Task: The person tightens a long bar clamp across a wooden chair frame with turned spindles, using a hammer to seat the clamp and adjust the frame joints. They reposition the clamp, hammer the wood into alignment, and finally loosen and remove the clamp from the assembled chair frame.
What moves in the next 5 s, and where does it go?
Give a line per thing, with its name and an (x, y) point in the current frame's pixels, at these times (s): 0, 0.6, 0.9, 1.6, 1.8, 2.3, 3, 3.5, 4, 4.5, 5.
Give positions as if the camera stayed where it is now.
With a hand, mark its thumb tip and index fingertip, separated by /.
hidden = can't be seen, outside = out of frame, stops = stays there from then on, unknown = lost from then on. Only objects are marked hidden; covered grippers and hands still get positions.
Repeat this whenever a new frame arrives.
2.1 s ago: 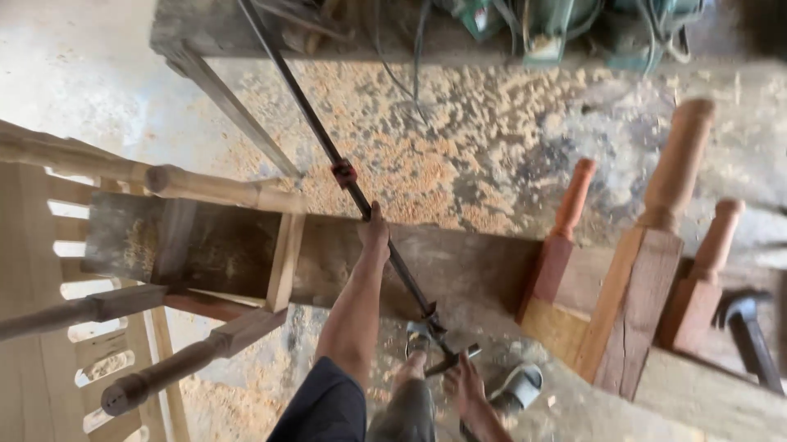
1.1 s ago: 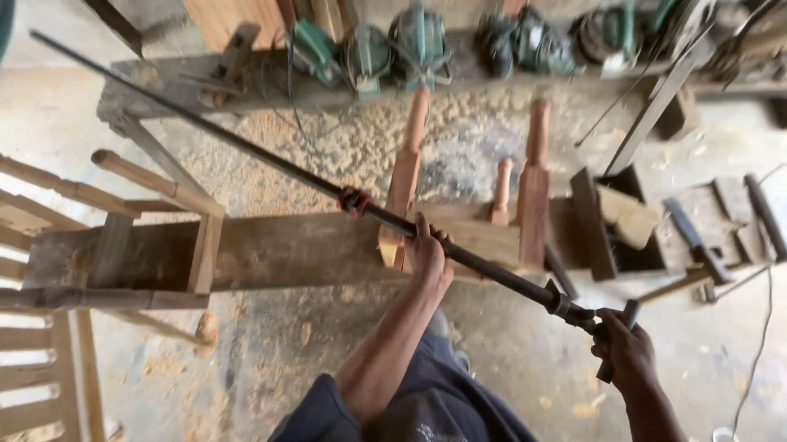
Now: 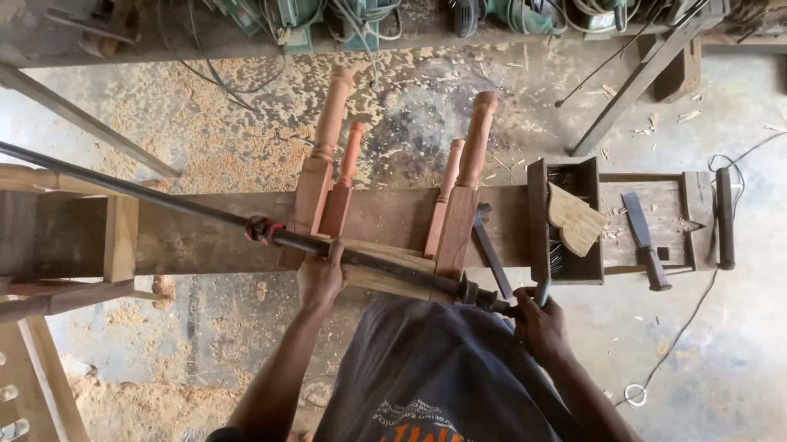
long black bar clamp with red jaw: (278, 235) (288, 237) (305, 237) (293, 240) (291, 240) (294, 239) (304, 244) (304, 242) (305, 239) (311, 239) (317, 249)
left hand: (340, 238)/(339, 262) (473, 307)/(472, 275) (469, 303)/(475, 269) (467, 302)/(468, 267) (468, 303)/(469, 269) (476, 301)/(464, 268) (489, 306)/(485, 274) (502, 314)/(492, 275) (500, 307)/(493, 272) (494, 294)/(485, 262) (489, 294)/(482, 263)
right hand: (521, 292)/(517, 295) (520, 284)/(514, 287) (520, 285)/(515, 288) (543, 287)/(522, 293) (531, 293)/(516, 302) (533, 288)/(523, 287) (539, 282)/(533, 298) (543, 283)/(538, 298) (545, 279)/(541, 292) (548, 277)/(543, 291) (566, 322)/(569, 315)

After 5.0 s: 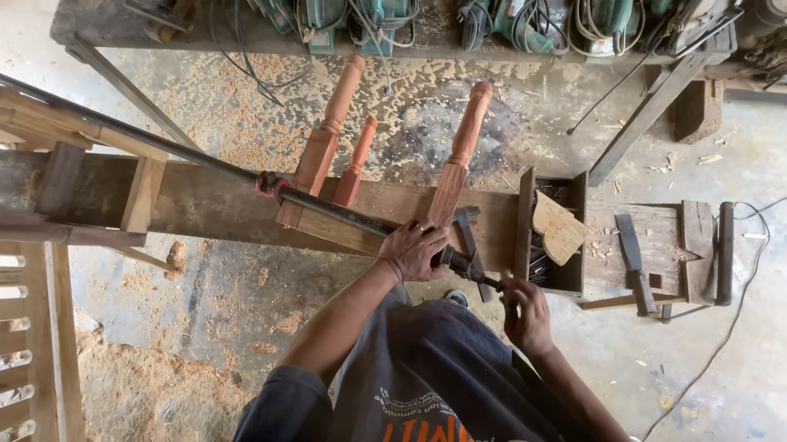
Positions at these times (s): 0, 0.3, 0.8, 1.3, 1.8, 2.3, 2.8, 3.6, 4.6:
right hand: (508, 293)/(511, 287) (514, 289)/(511, 276) (504, 289)/(507, 270) (495, 293)/(505, 281) (495, 286)/(504, 277) (501, 291)/(501, 282) (512, 281)/(499, 282) (494, 281)/(506, 275) (500, 283)/(511, 278)

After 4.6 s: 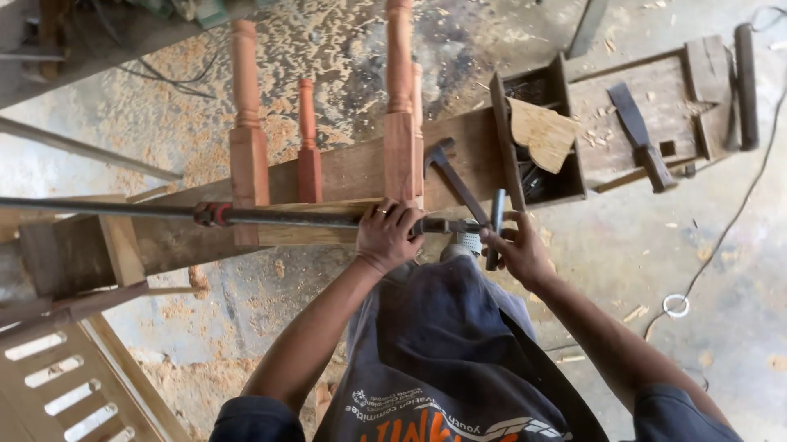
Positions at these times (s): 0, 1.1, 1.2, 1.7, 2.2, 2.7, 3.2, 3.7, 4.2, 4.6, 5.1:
long black bar clamp with red jaw: (231, 215) (247, 231) (249, 230) (245, 227) (234, 220) (235, 221) (237, 221) (244, 208) (241, 211) (233, 215) (239, 208)
left hand: (422, 232)/(419, 214) (429, 233)/(423, 211) (429, 233)/(423, 211) (430, 234)/(424, 213) (426, 234)/(418, 213) (430, 238)/(416, 206) (193, 231)/(197, 227) (198, 209)/(215, 199) (197, 213)/(215, 204) (190, 217)/(204, 213) (432, 237)/(434, 205)
right hand: (486, 231)/(500, 219) (491, 237)/(497, 233) (499, 233)/(503, 227) (496, 217)/(504, 219) (495, 217)/(491, 218) (495, 225)/(493, 228) (496, 226)/(486, 227) (499, 220)/(492, 220) stops

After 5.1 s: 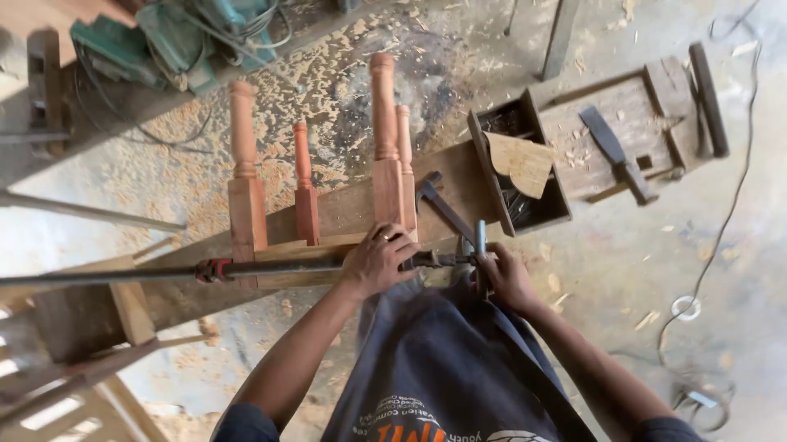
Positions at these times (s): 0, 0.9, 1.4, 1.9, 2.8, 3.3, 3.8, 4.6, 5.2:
long black bar clamp with red jaw: (232, 269) (251, 271) (229, 277) (229, 266) (230, 266) (234, 263) (227, 254) stops
left hand: (418, 277)/(417, 247) (418, 276)/(414, 250) (379, 295)/(364, 231) (375, 288)/(366, 234) (375, 288)/(368, 232) (375, 288)/(368, 231) (372, 280)/(367, 234) (476, 279)/(460, 256) (460, 268)/(463, 268)
right hand: (483, 256)/(478, 258) (494, 247)/(496, 233) (493, 269)/(499, 233) (454, 291)/(454, 256) (456, 277)/(472, 244) (471, 275)/(476, 249) (482, 280)/(466, 258) (481, 242)/(485, 240) (479, 251)/(482, 243)

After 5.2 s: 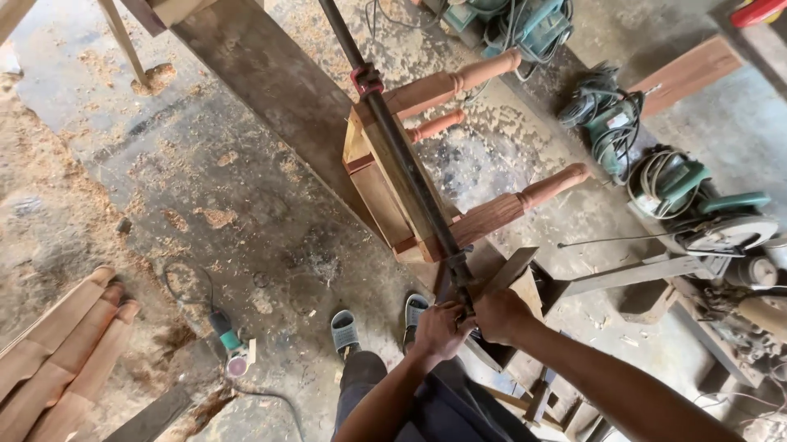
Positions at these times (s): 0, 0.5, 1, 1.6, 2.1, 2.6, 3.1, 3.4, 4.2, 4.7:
long black bar clamp with red jaw: (374, 98) (376, 97) (373, 100) (371, 99) (388, 79) (386, 102) (391, 109) (382, 108) (431, 122) (434, 141)
wooden chair frame with reddish turned legs: (425, 174) (425, 174) (425, 174) (425, 174) (425, 174) (425, 174) (447, 175) (437, 181) (434, 180) (433, 176)
left hand: (477, 317)/(466, 320) (490, 321)/(464, 333) (497, 353)/(481, 335) (497, 309)/(485, 315) (498, 297)/(480, 305) (530, 331)/(516, 326) (463, 239)/(478, 195) (434, 220)/(442, 177) (510, 370)/(537, 363) (497, 364)/(510, 338)
right hand: (482, 325)/(490, 323) (473, 325)/(472, 317) (475, 326)/(479, 316) (452, 321)/(457, 322) (434, 323)/(434, 326) (460, 324)/(470, 320) (479, 318)/(480, 299) (479, 313)/(485, 302) (500, 316)/(510, 318) (486, 307)/(493, 307)

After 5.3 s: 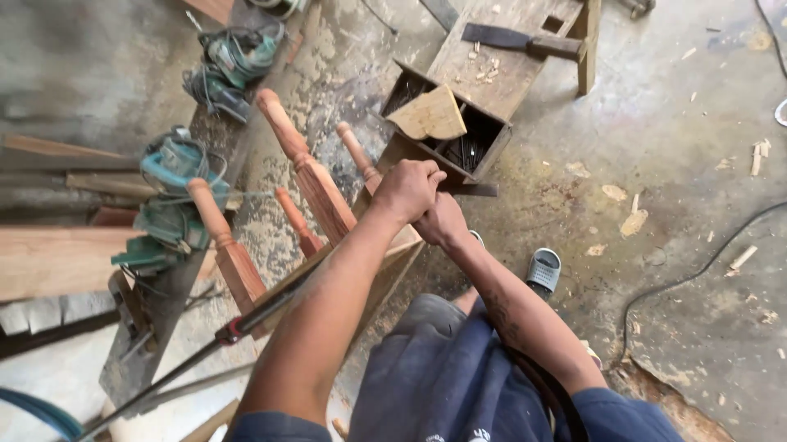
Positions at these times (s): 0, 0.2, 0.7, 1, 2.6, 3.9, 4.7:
long black bar clamp with red jaw: (245, 323) (243, 321) (227, 322) (241, 337) (284, 353) (272, 363) (272, 363)
wooden chair frame with reddish turned legs: (310, 258) (307, 256) (317, 247) (333, 261) (337, 251) (300, 275) (300, 275)
left hand: (443, 173)/(433, 178) (439, 166)/(433, 171) (298, 278)/(269, 234) (303, 331)/(281, 287) (337, 335)/(311, 296) unknown
right hand: (408, 209)/(417, 205) (406, 214)/(427, 217) (413, 217)/(441, 236) (421, 204)/(441, 224) (442, 165)/(433, 157) (412, 101)/(418, 102) (354, 85)/(354, 85)

